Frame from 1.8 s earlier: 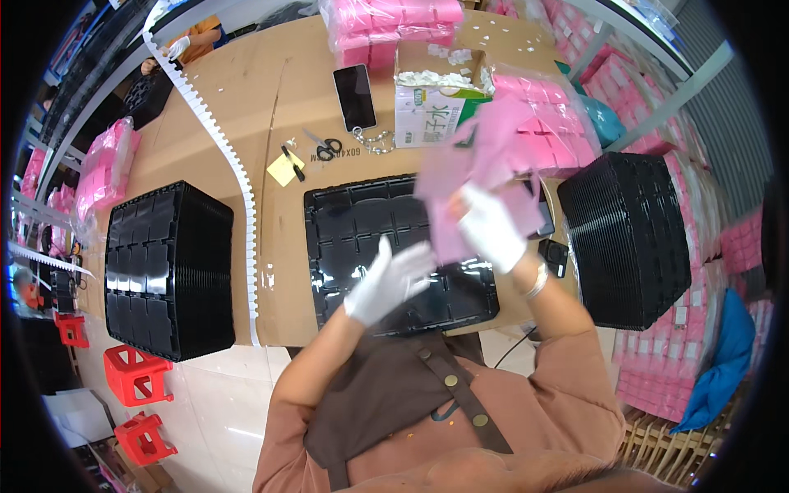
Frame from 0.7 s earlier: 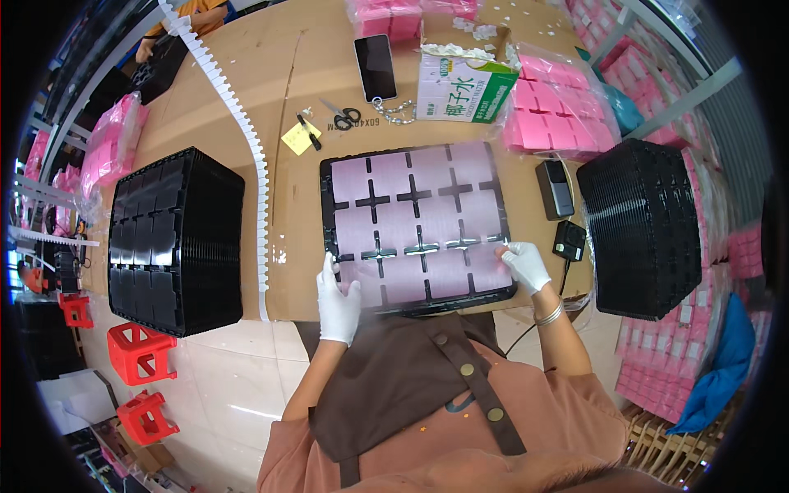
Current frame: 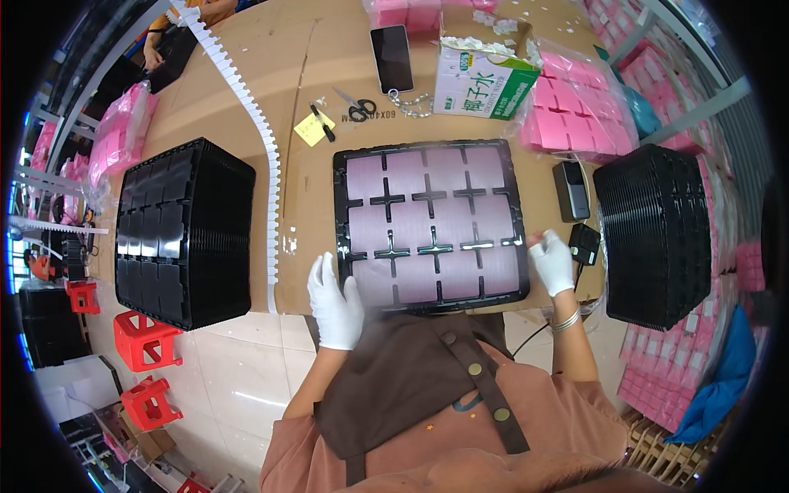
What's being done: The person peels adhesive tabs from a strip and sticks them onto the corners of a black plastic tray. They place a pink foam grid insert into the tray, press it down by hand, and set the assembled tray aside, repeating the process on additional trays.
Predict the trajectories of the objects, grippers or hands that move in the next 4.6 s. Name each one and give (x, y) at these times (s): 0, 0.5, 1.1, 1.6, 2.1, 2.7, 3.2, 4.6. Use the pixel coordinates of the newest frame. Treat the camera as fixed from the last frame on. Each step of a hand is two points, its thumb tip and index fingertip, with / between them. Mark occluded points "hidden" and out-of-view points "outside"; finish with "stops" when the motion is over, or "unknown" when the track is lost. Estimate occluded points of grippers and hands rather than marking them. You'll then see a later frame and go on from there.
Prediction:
pink foam grid insert: (432, 226) (432, 224) (429, 222) (427, 221) (427, 224) (84, 234) hidden hidden
black plastic tray: (430, 227) (430, 227) (430, 227) (430, 227) (426, 226) (90, 234) (153, 231) (161, 249)
white adhesive tab strip: (259, 121) (259, 121) (259, 121) (259, 121) (259, 121) (259, 121) (259, 121) (250, 201)
left hand: (348, 281)/(325, 255) (410, 208)/(396, 178) (377, 175)/(357, 156) (358, 315)/(363, 296) (336, 276)/(332, 270) (117, 421)/(109, 406) (193, 268)/(184, 263) (307, 294)/(306, 285)
right hand: (530, 242)/(536, 238) (466, 184)/(485, 155) (465, 177)/(485, 153) (510, 293)/(507, 278) (520, 243)/(524, 243) (491, 219)/(478, 201) (406, 287)/(402, 287) (321, 296)/(324, 293)

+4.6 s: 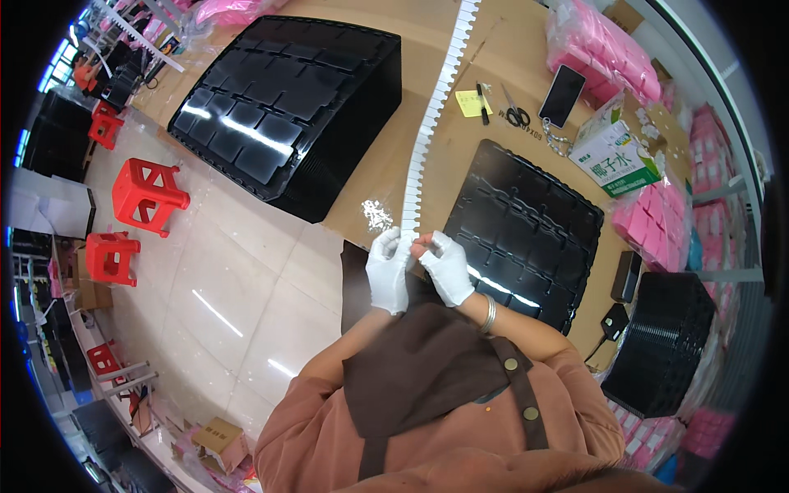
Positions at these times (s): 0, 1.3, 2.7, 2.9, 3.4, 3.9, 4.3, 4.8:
white adhesive tab strip: (429, 123) (406, 109) (374, 142) (384, 145) (395, 143) (392, 144) (413, 133) (408, 106)
left hand: (403, 239)/(399, 231) (398, 218)/(405, 218) (375, 223)/(377, 214) (382, 223)/(391, 219) (396, 225)/(406, 228) (411, 235)/(420, 230) (419, 227)/(433, 226) (408, 217)/(412, 209)
right hand: (413, 248)/(415, 246) (497, 160)/(500, 161) (456, 263)/(460, 263) (455, 263)/(460, 266) (458, 267)/(465, 268) (451, 254)/(456, 254) (446, 245)/(448, 242) (595, 221)/(594, 223)

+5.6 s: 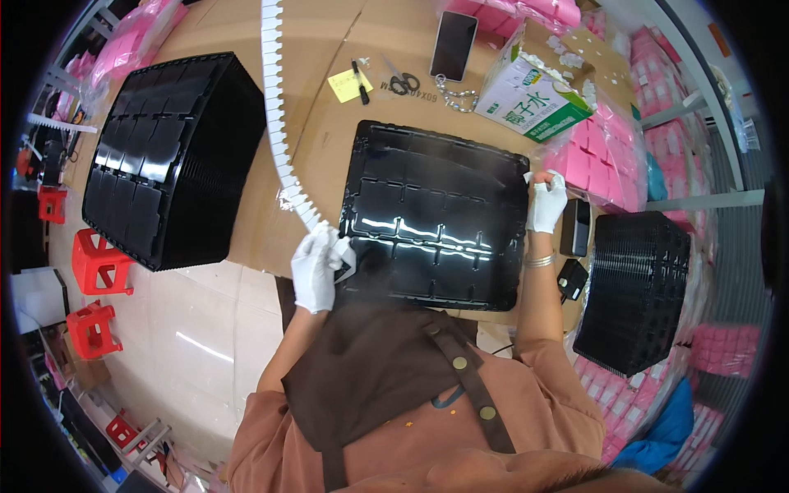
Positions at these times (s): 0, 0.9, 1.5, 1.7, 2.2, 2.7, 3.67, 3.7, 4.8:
pink foam grid insert: hidden hidden hidden hidden (605, 155) (603, 154) (439, 219) stops
white adhesive tab strip: (275, 123) (275, 141) (295, 121) (258, 105) (322, 68) stops
left hand: (323, 234)/(328, 225) (272, 233)/(283, 221) (276, 229)/(283, 225) (248, 232)/(250, 226) (243, 261)/(232, 247) (351, 253)/(358, 219) (383, 210)/(360, 180) (381, 216)/(355, 187) (420, 181)/(399, 148)
right hand: (533, 175)/(534, 178) (492, 251)/(496, 248) (504, 290)/(509, 294) (576, 209)/(576, 217) (594, 121)/(598, 124) (616, 150)/(611, 154) (496, 258)/(508, 249) (495, 260)/(508, 251) (465, 193)/(492, 170)

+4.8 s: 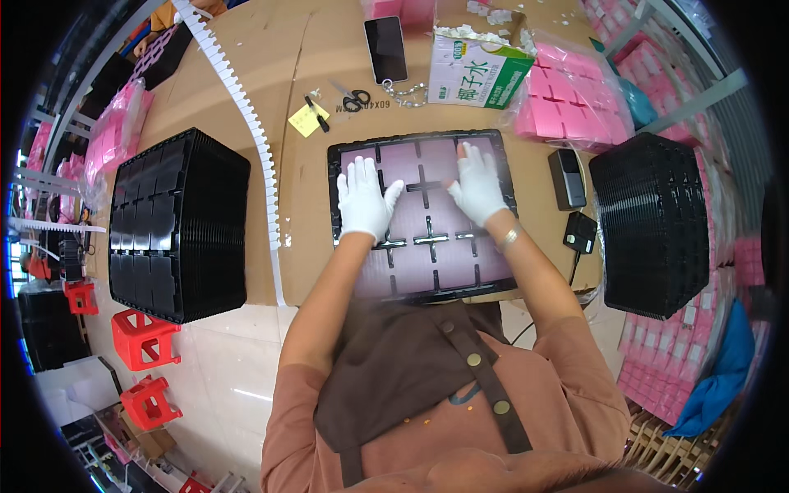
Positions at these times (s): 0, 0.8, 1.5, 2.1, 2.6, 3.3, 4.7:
black plastic tray: (423, 217) (423, 217) (417, 216) (388, 225) (156, 201) (148, 234) (153, 238)
pink foam grid insert: (425, 216) (425, 213) (418, 213) (387, 224) (153, 198) hidden hidden
small stack of black plastic trays: hidden hidden hidden hidden (674, 244) (677, 216) (432, 197)
left hand: (397, 185)/(369, 161) (379, 271)/(380, 239) (349, 296)/(343, 282) (306, 284)/(306, 278) (144, 373)/(121, 363) (184, 275)/(175, 264) (301, 252)/(282, 243)
right hand: (444, 182)/(464, 152) (491, 254)/(491, 226) (521, 248)/(523, 241) (567, 267)/(581, 247) (677, 276)/(670, 275) (684, 281)/(678, 269) (559, 218)/(570, 196)

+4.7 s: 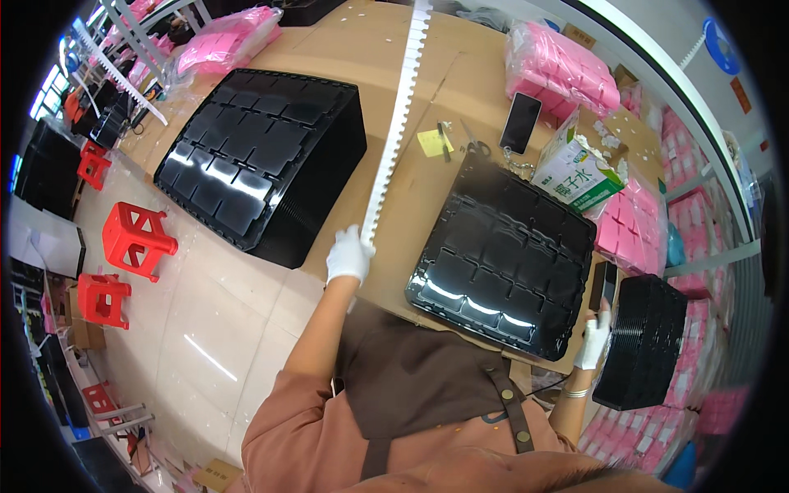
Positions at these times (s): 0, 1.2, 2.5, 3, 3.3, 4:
white adhesive tab strip: (398, 123) (369, 126) (372, 139) (375, 146) (387, 153) (360, 172)
left hand: (371, 248)/(355, 231) (377, 225)/(384, 225) (378, 246)/(385, 247) (396, 246)/(402, 244) (396, 248)/(404, 247) (374, 239)/(385, 238)
right hand: (590, 313)/(602, 299) (492, 169)/(492, 171) (488, 174)/(491, 175) (445, 246)/(446, 243) (421, 257)/(423, 255) (447, 282)/(449, 282)

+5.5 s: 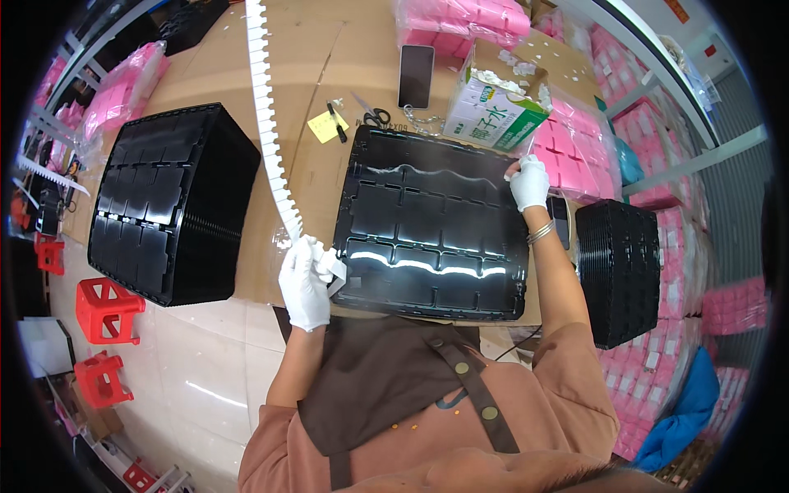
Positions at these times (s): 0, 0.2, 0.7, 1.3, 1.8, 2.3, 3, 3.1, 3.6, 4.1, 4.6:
white adhesive tab strip: (265, 123) (255, 121) (269, 136) (302, 122) (286, 121) (295, 128) (276, 119) (277, 124) (273, 151) (278, 151) (246, 108)
left hand: (300, 242)/(312, 238) (304, 243)/(318, 241) (317, 236)/(327, 231) (346, 230)/(352, 227) (345, 235)/(351, 235) (360, 239)/(369, 234) (331, 241)/(338, 235) (342, 243)/(349, 238) (356, 253)/(359, 248) (359, 256)/(362, 250) (324, 249)/(328, 244)
right hand: (515, 174)/(515, 173) (517, 157)/(516, 160) (441, 130)/(446, 130) (389, 267)/(394, 261) (425, 233)/(424, 225) (392, 268)/(396, 261) (510, 162)/(517, 159) (512, 157)/(514, 157) (380, 264)/(380, 263) (390, 278)/(396, 275) (512, 288)/(512, 289)

